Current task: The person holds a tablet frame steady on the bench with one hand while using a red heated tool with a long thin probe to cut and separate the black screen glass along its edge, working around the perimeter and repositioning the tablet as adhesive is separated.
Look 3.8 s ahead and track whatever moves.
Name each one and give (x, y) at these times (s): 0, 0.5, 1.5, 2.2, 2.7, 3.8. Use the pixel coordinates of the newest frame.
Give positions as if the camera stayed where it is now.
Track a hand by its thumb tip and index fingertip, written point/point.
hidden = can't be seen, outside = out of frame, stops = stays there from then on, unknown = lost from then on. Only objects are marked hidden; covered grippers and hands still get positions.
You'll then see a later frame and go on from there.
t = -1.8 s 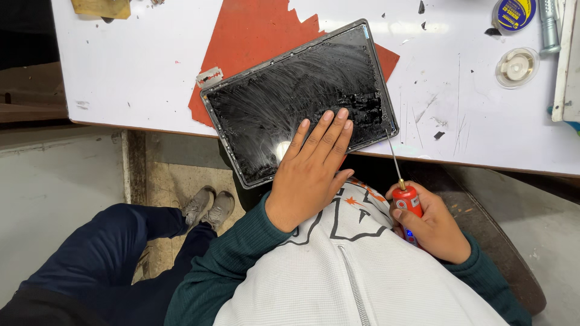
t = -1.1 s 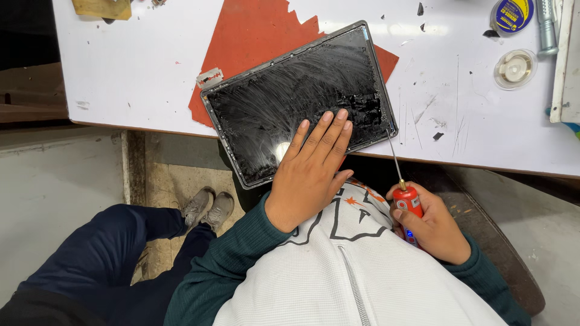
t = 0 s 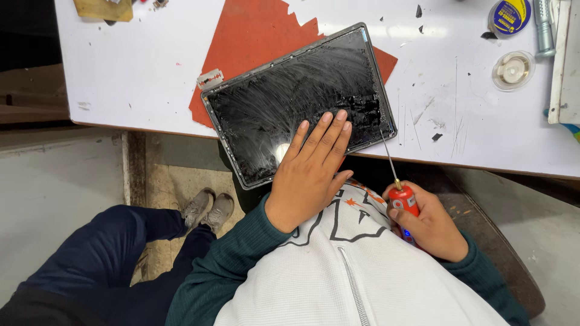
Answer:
red tool with long thin probe: (403, 201) (402, 200) (403, 199) (403, 198) (406, 198) (380, 219)
left hand: (350, 174)/(348, 123) (349, 174)/(347, 123) (350, 175)/(347, 124) (349, 174)/(347, 124) (349, 174)/(347, 124) (169, 165)/(187, 168)
right hand: (392, 213)/(386, 200) (391, 211)/(386, 198) (393, 209)/(386, 194) (393, 209)/(387, 194) (394, 208)/(388, 196) (379, 241)/(363, 226)

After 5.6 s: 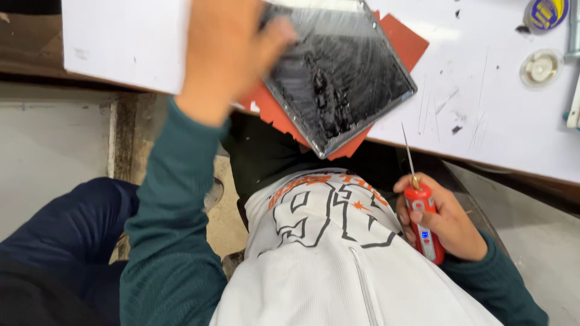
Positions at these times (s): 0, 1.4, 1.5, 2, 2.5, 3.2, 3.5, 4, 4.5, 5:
right hand: (411, 212)/(398, 193) (420, 213)/(408, 196) (420, 214)/(408, 195) (421, 216)/(409, 198) (419, 216)/(407, 198) (416, 217)/(404, 200) (417, 215)/(405, 198) (414, 217)/(404, 199) (413, 218)/(401, 200) (412, 217)/(399, 199)

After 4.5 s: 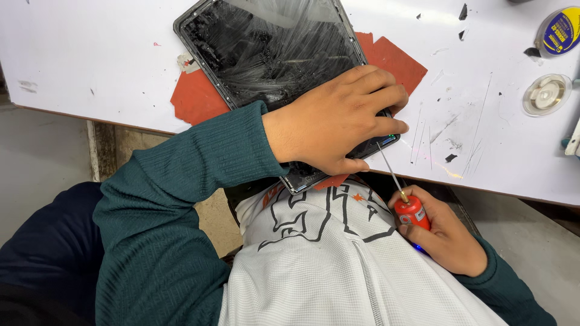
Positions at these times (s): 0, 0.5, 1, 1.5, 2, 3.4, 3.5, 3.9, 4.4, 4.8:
red tool with long thin probe: (411, 212) (408, 211) (407, 212) (409, 210) (406, 211) (403, 213) (402, 214) (404, 212) (401, 213) (394, 216)
left hand: (367, 164)/(401, 126) (368, 165)/(401, 126) (368, 166)/(401, 125) (367, 166)/(402, 124) (362, 132)/(402, 101) (356, 123)/(387, 98) (356, 122)/(387, 99) (361, 124)/(392, 97) (358, 122)/(392, 97) (355, 121)/(389, 97)
right hand: (402, 230)/(391, 211) (400, 230)/(389, 210) (401, 230)/(388, 211) (400, 228)/(390, 210) (400, 229)/(388, 211) (397, 230)/(384, 212) (397, 232)/(383, 212) (398, 230)/(385, 211) (396, 230)/(383, 212) (390, 233)/(376, 214)

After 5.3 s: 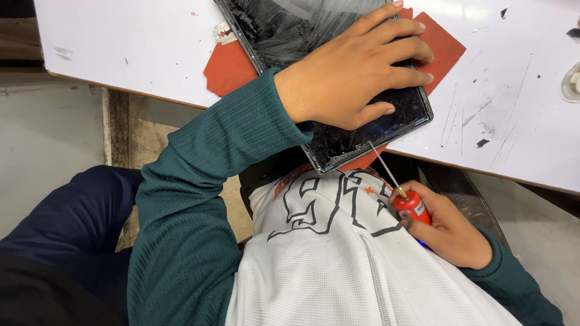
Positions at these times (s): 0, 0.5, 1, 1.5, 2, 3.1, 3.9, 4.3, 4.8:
red tool with long thin probe: (411, 207) (409, 207) (407, 208) (411, 204) (415, 207) (401, 211) (398, 201) stops
left hand: (385, 106)/(420, 83) (387, 105)/(422, 82) (386, 106)/(424, 82) (387, 104)/(419, 80) (382, 101)/(400, 80) (195, 143)/(200, 158) (354, 161)/(366, 111) stops
right hand: (409, 226)/(393, 206) (408, 226)/(391, 205) (405, 226)/(388, 205) (405, 220)/(394, 200) (406, 227)/(394, 201) (391, 224)/(382, 208) (387, 209)/(381, 202) stops

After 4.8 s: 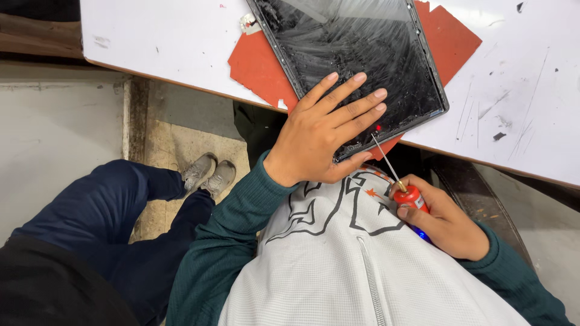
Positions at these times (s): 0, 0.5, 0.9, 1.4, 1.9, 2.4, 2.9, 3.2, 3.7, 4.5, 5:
red tool with long thin probe: (411, 201) (412, 201) (419, 202) (422, 207) (407, 217) (409, 222) (410, 200) (411, 199) (409, 201) (404, 201) (402, 201)
left hand: (367, 153)/(380, 108) (369, 154)/(382, 107) (378, 140)/(381, 131) (382, 122)/(367, 115) (351, 187)/(354, 178) (305, 161)/(305, 161) (366, 168)/(362, 114) (363, 159)/(362, 115) stops
right hand: (399, 210)/(392, 201) (401, 209)/(396, 199) (406, 213)/(401, 200) (409, 221)/(403, 203) (401, 238)/(387, 217) (404, 242)/(390, 219) (401, 209)/(393, 202) (401, 208)/(395, 200) (399, 210)/(393, 204) (396, 211)/(390, 204) (394, 212)/(388, 203)

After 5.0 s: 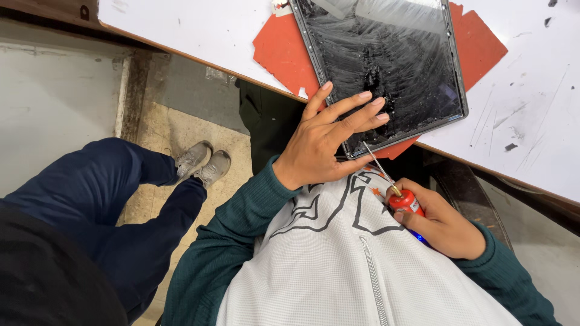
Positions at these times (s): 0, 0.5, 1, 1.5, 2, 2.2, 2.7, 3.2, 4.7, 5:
red tool with long thin probe: (406, 205) (405, 204) (406, 204) (401, 222) (413, 210) (411, 206) (408, 205) (411, 207) (406, 209) (405, 209)
left hand: (372, 157)/(382, 111) (372, 158)/(382, 113) (374, 159)/(384, 115) (350, 192)/(351, 186) (228, 118)/(234, 116) (299, 143)/(298, 93) (361, 159)/(377, 128) stops
right hand: (397, 215)/(391, 206) (397, 216)/(389, 206) (398, 218)/(390, 205) (396, 239)/(382, 218) (403, 221)/(396, 209) (400, 216)/(396, 208) (399, 217)/(394, 208) (400, 219)/(396, 209) (398, 222)/(393, 211) (397, 222)/(392, 211)

